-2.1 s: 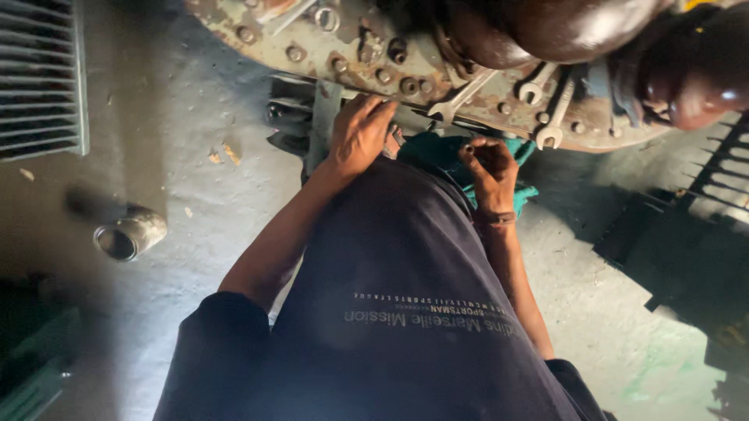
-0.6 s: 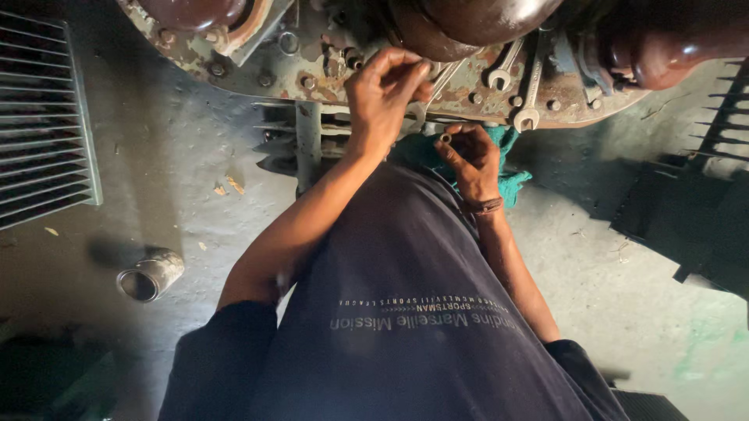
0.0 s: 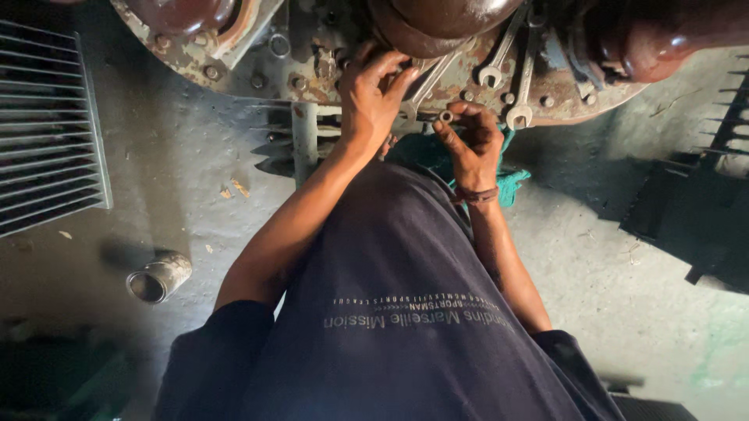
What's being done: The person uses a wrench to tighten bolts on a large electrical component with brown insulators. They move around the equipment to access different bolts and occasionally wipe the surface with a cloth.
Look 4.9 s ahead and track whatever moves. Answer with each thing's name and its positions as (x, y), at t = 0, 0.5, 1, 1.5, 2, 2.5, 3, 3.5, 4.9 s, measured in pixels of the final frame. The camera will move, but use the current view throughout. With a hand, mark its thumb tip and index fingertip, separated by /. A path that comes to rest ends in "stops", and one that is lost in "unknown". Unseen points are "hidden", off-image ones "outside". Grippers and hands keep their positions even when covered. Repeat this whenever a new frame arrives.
small steel hex nut: (446, 117) (407, 73) hidden hidden hidden hidden hidden hidden hidden
left hand: (413, 76)/(406, 60) (398, 66)/(403, 58) (420, 80)/(407, 57) (421, 70)/(409, 62) (417, 73)/(412, 64) (409, 69)/(411, 58) (406, 66)/(410, 59) (423, 69)/(397, 50) (361, 56)/(350, 46)
right hand: (437, 127)/(454, 110) (404, 73)/(425, 59) (409, 75)/(429, 41) (413, 81)/(442, 66) (424, 85)/(443, 84) (415, 84)/(426, 78) (416, 85)/(427, 82) (434, 80)/(446, 79) (414, 58)/(410, 43)

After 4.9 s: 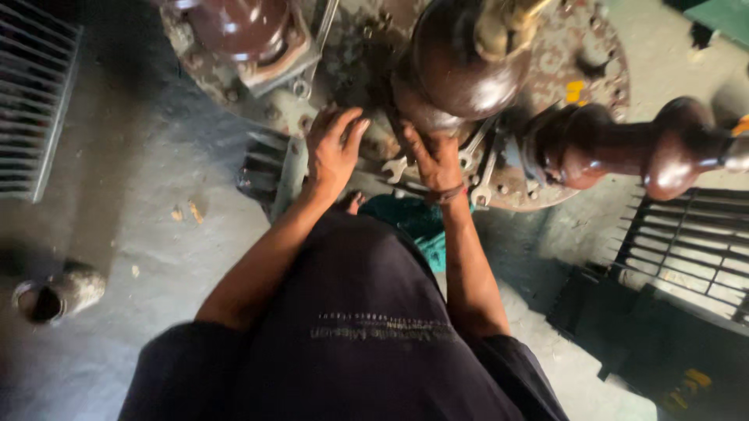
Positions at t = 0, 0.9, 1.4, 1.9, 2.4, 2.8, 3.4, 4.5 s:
left hand: (364, 121)/(357, 111) (404, 125)/(400, 116) (413, 132)/(407, 124) (367, 127)/(364, 120) (407, 139)/(397, 119) (417, 132)/(413, 116) (396, 133)/(390, 122) (387, 131)/(367, 124)
right hand: (406, 134)/(404, 122) (436, 150)/(445, 146) (427, 139)/(425, 131) (401, 131)/(419, 113) (414, 123)/(428, 122) (443, 153)/(456, 162) (432, 170)/(443, 172) (426, 174)/(437, 178)

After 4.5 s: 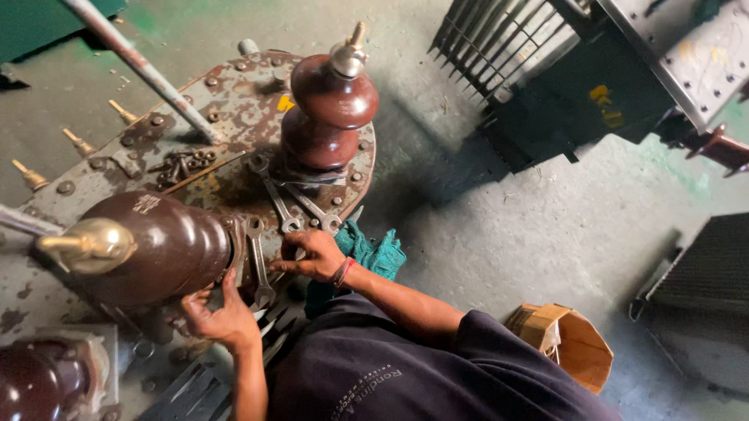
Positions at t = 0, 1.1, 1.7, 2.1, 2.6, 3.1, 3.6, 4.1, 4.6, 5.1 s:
left hand: (227, 278)/(211, 293) (236, 273)/(221, 269) (234, 269)/(219, 263) (233, 270)/(219, 273) (234, 271)/(221, 272) (232, 276)/(218, 273) (240, 283)/(216, 274) (243, 267)/(219, 266) (244, 245)/(216, 244) (240, 247)/(217, 240)
right hand: (277, 268)/(289, 257) (269, 286)/(281, 272) (273, 287)/(286, 273) (273, 290)/(286, 275) (272, 291)/(284, 276) (276, 290)/(285, 276) (234, 276)/(226, 265) (237, 272)/(235, 255) (241, 238)/(227, 233) (234, 244)/(227, 222)

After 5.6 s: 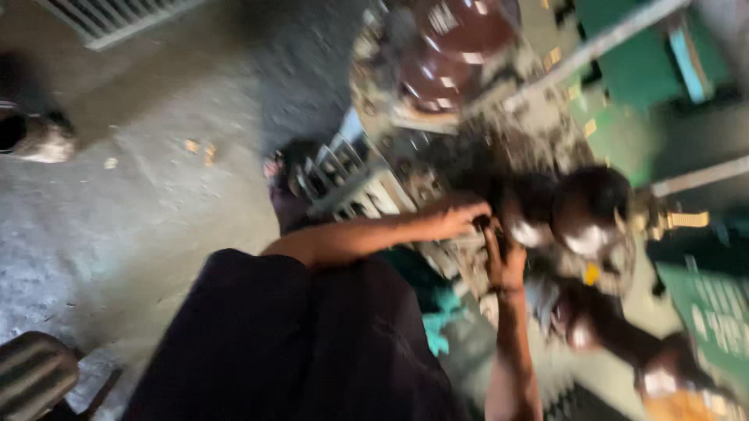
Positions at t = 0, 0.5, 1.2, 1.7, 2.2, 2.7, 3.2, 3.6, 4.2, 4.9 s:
left hand: (481, 225)/(489, 213) (467, 225)/(486, 218) (417, 178)/(437, 169) (425, 185)/(444, 177) (421, 214)/(445, 204) (479, 175)/(494, 164) (527, 188)/(532, 180) (545, 206)/(548, 200) (542, 233)/(543, 231) (543, 213)/(540, 211)
right hand: (487, 230)/(488, 223) (478, 234)/(501, 235) (430, 282)/(436, 284) (428, 198)/(442, 197) (438, 223)/(442, 225) (401, 286)/(411, 292) (376, 301)/(388, 292) (375, 321)/(380, 298) (379, 322)/(390, 304) (375, 311)/(390, 291)

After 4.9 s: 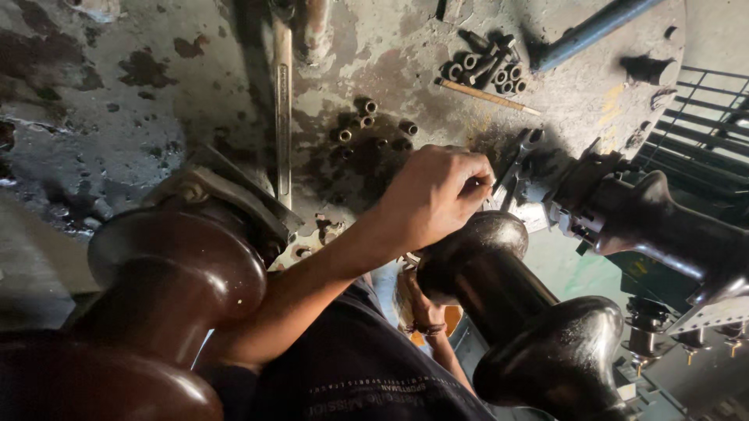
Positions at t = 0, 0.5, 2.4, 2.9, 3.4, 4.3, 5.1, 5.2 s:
small steel hex nut: hidden hidden (369, 310) (367, 312) (377, 320) (445, 259) (452, 244) (453, 242)
left hand: (492, 189)/(486, 184) (502, 179)/(495, 169) unknown
right hand: (407, 283)/(404, 262) (412, 269)/(420, 257) (363, 311)/(373, 311) (361, 312)/(371, 312) (371, 319)/(381, 318) (441, 261)/(449, 255) (450, 247)/(454, 241) (452, 248)/(456, 241)

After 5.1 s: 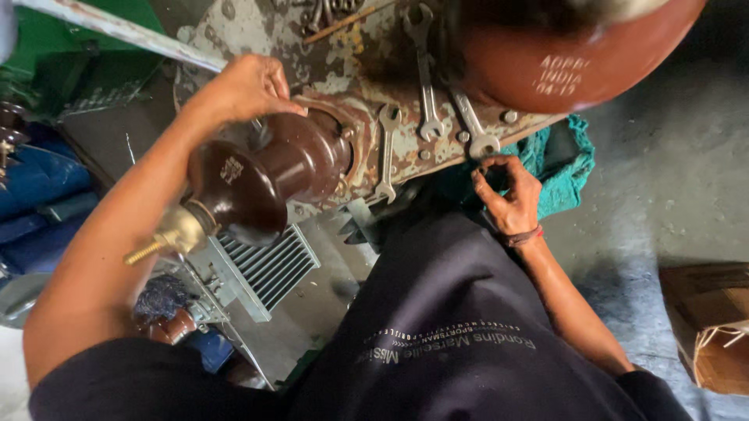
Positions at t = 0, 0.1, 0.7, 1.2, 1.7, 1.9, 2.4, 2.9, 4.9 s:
small steel hex nut: hidden hidden hidden (302, 113) (302, 116) (299, 116) (293, 116) (287, 117) hidden
left hand: (301, 111)/(280, 98) (299, 115)/(276, 103) (305, 119)/(280, 103) (303, 106)/(273, 103) (305, 114)/(275, 107) (303, 121)/(275, 106) (291, 119)/(267, 108) (287, 115)/(278, 108) (289, 75)/(257, 105)
right hand: (475, 174)/(488, 166) (476, 174)/(488, 164) (480, 168)/(493, 157) (479, 167)/(492, 157) (478, 164)/(490, 153) (493, 161)/(506, 145) (606, 20)/(643, 6) outside unknown

